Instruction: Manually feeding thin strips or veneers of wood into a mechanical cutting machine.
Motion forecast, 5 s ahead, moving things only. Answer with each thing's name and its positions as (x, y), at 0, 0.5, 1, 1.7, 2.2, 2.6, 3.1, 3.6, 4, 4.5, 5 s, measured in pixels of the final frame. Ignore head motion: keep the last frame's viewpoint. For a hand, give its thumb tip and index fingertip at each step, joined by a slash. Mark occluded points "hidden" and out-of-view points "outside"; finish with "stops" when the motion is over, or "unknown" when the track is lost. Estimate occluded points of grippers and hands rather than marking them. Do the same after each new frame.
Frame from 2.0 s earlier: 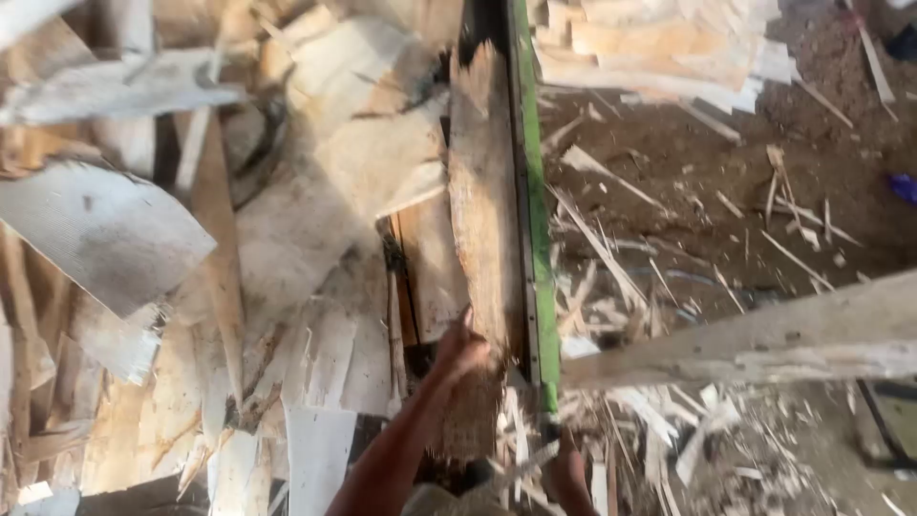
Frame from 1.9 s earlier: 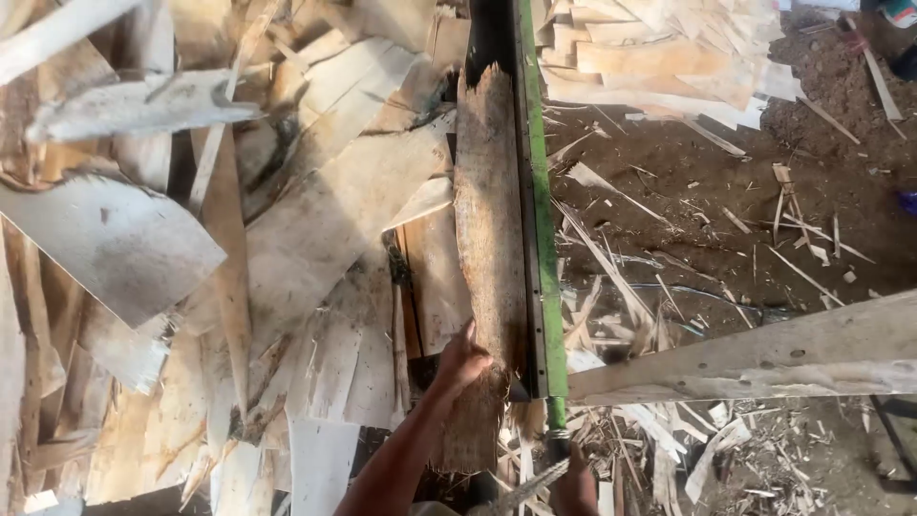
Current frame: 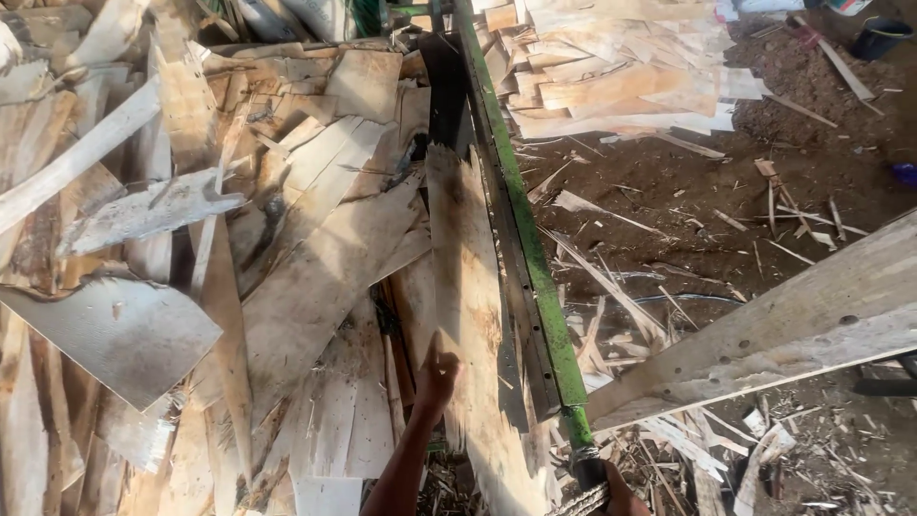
long narrow veneer strip with a knot: (470, 322) (480, 319) (484, 296) (473, 293) (307, 226) (271, 357) (287, 343) (287, 338) (288, 232) (344, 399) (313, 355)
green cutter blade lever: hidden hidden (519, 235) (511, 246) (509, 245) (493, 249) (489, 248) (490, 239) (492, 242) (492, 238) (490, 248)
left hand: (452, 361)/(434, 333) (465, 352)/(442, 317) (472, 339)/(444, 309) (471, 326)/(461, 309) (419, 312)/(418, 322) (423, 348)/(425, 343) (416, 341)/(416, 336) (418, 336)/(411, 339) (399, 352)/(401, 352) (303, 419)/(305, 399) (277, 357)/(277, 332)

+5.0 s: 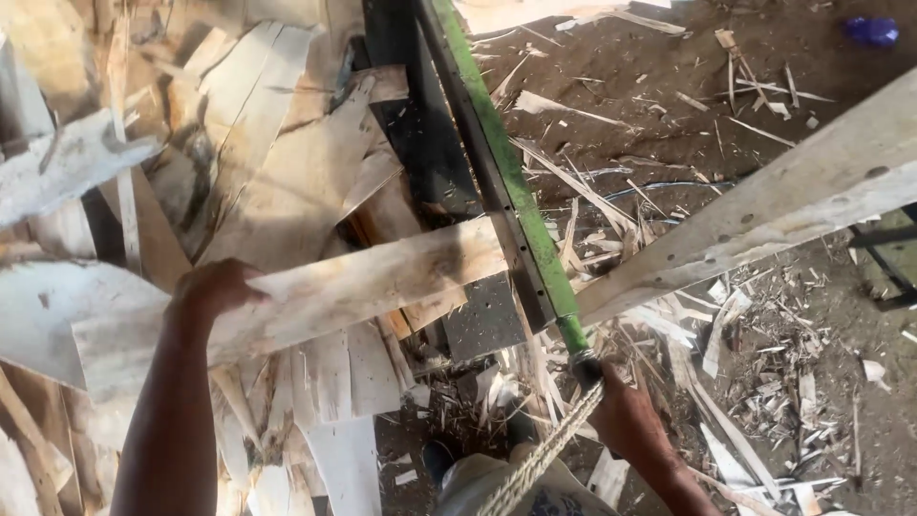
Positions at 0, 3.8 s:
long narrow veneer strip with a knot: (308, 301) (257, 470)
green cutter blade lever: (502, 143) (576, 171)
left hand: (269, 309)/(261, 283) (205, 480)/(192, 460)

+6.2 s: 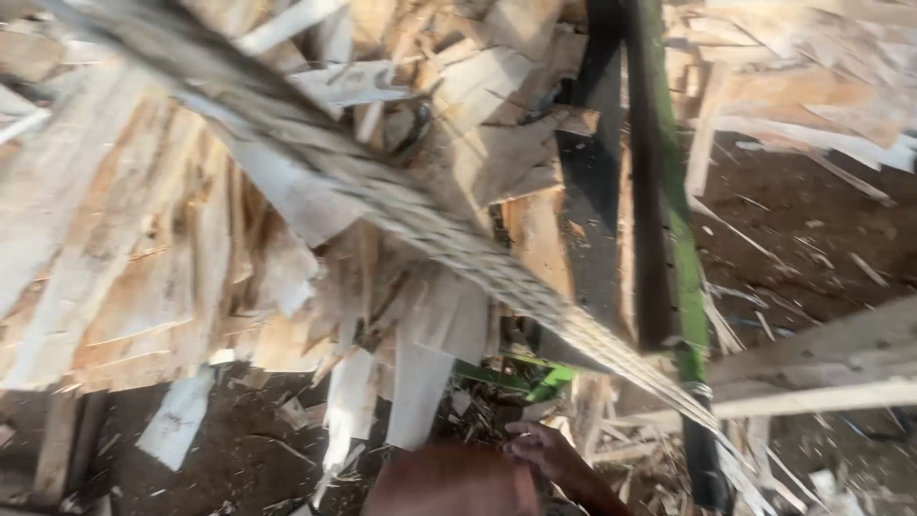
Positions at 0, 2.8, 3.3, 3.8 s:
wide veneer sheet with dotted marks: (466, 186) (493, 208) (578, 227) (561, 313)
right hand: (513, 447)/(506, 429) (460, 250)/(476, 243) (608, 339)/(597, 330) (653, 432)/(633, 415)

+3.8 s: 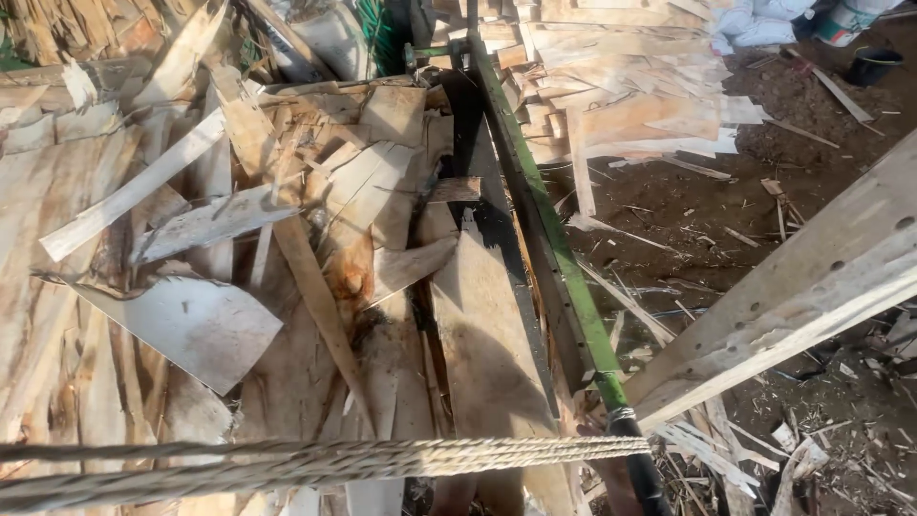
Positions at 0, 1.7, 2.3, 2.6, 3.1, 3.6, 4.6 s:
wide veneer sheet with dotted marks: (490, 351) (477, 294) (461, 286) (472, 291) (500, 274) (480, 282) (488, 263)
green cutter blade lever: (545, 215) (518, 239) (523, 213) (533, 210) (542, 213) (520, 222) (523, 233)
left hand: (458, 478)/(471, 486) (478, 374)/(481, 378) (519, 382)/(479, 351) (505, 387)/(481, 356) (461, 361)/(460, 344) (470, 367)/(445, 337) (482, 348)/(457, 319)
right hand: (608, 431)/(587, 421) (600, 486)/(604, 454) (598, 462)/(602, 427) (588, 457)/(598, 426) (584, 465)/(595, 426) (592, 468)/(603, 419) (590, 474)/(598, 442)

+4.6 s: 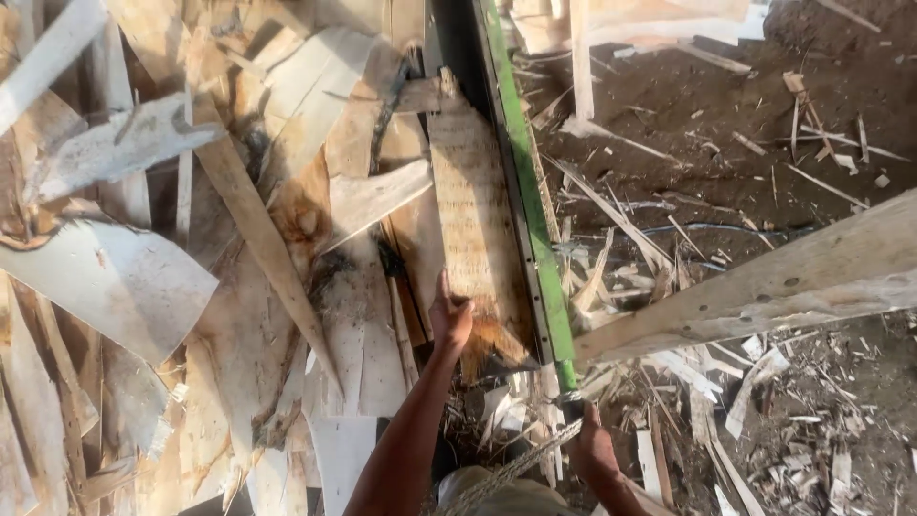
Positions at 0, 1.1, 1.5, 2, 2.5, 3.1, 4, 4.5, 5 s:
wide veneer sheet with dotted marks: (477, 229) (324, 289) (344, 272) (338, 276) (409, 326) (387, 280) (386, 284) (384, 340) (327, 406)
green cutter blade lever: (526, 179) (531, 178) (536, 165) (515, 178) (519, 180) (516, 189) (507, 179) (479, 184) (427, 157)
left hand: (467, 299)/(439, 265) (404, 289)/(403, 283) (422, 281)/(419, 280) (422, 286)/(423, 283) (374, 344)/(366, 331) (372, 260)/(377, 244) (354, 262)/(347, 248) (374, 384)/(373, 366) (297, 511)/(303, 484)
right hand: (575, 430)/(586, 398) (588, 444)/(587, 404) (618, 443)/(609, 380) (569, 433)/(582, 398) (578, 444)/(577, 403) (592, 448)/(591, 403) (586, 449)/(579, 422) (596, 491)/(566, 442) (463, 453)/(452, 427)

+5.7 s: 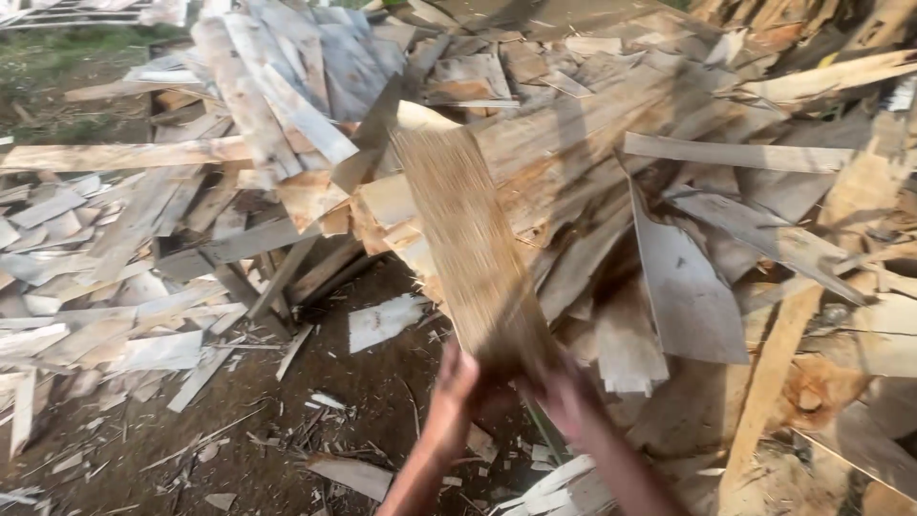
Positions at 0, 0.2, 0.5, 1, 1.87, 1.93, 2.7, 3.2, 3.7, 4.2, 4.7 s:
wide veneer sheet with dotted marks: (470, 236) (273, 229) (273, 229) (273, 229) (273, 229) (273, 229) (310, 213) (307, 93) (247, 25) outside outside
long orange-stained veneer strip: (129, 155) (129, 155) (129, 155) (129, 155) (129, 155) (129, 155) (129, 155) (129, 155) (129, 155) (134, 61) (135, 14)
pale tapered veneer strip: (308, 115) (308, 115) (308, 115) (308, 115) (308, 115) (308, 115) (308, 115) (308, 115) (308, 115) (308, 115) (292, 34)
left hand: (485, 371)/(469, 339) (424, 351)/(421, 327) (414, 423)/(420, 412) (440, 445)/(439, 441) (293, 377)/(300, 385) (276, 368)/(289, 379) (251, 351)/(218, 373) unknown
right hand: (537, 356)/(534, 350) (454, 261)/(445, 236) (475, 468)/(460, 456) outside (426, 417)/(424, 419) (411, 395)/(410, 396) (359, 219)/(365, 191) (329, 213)/(340, 168) (369, 142)/(366, 138) (366, 101)/(366, 78) (348, 150)/(349, 132)

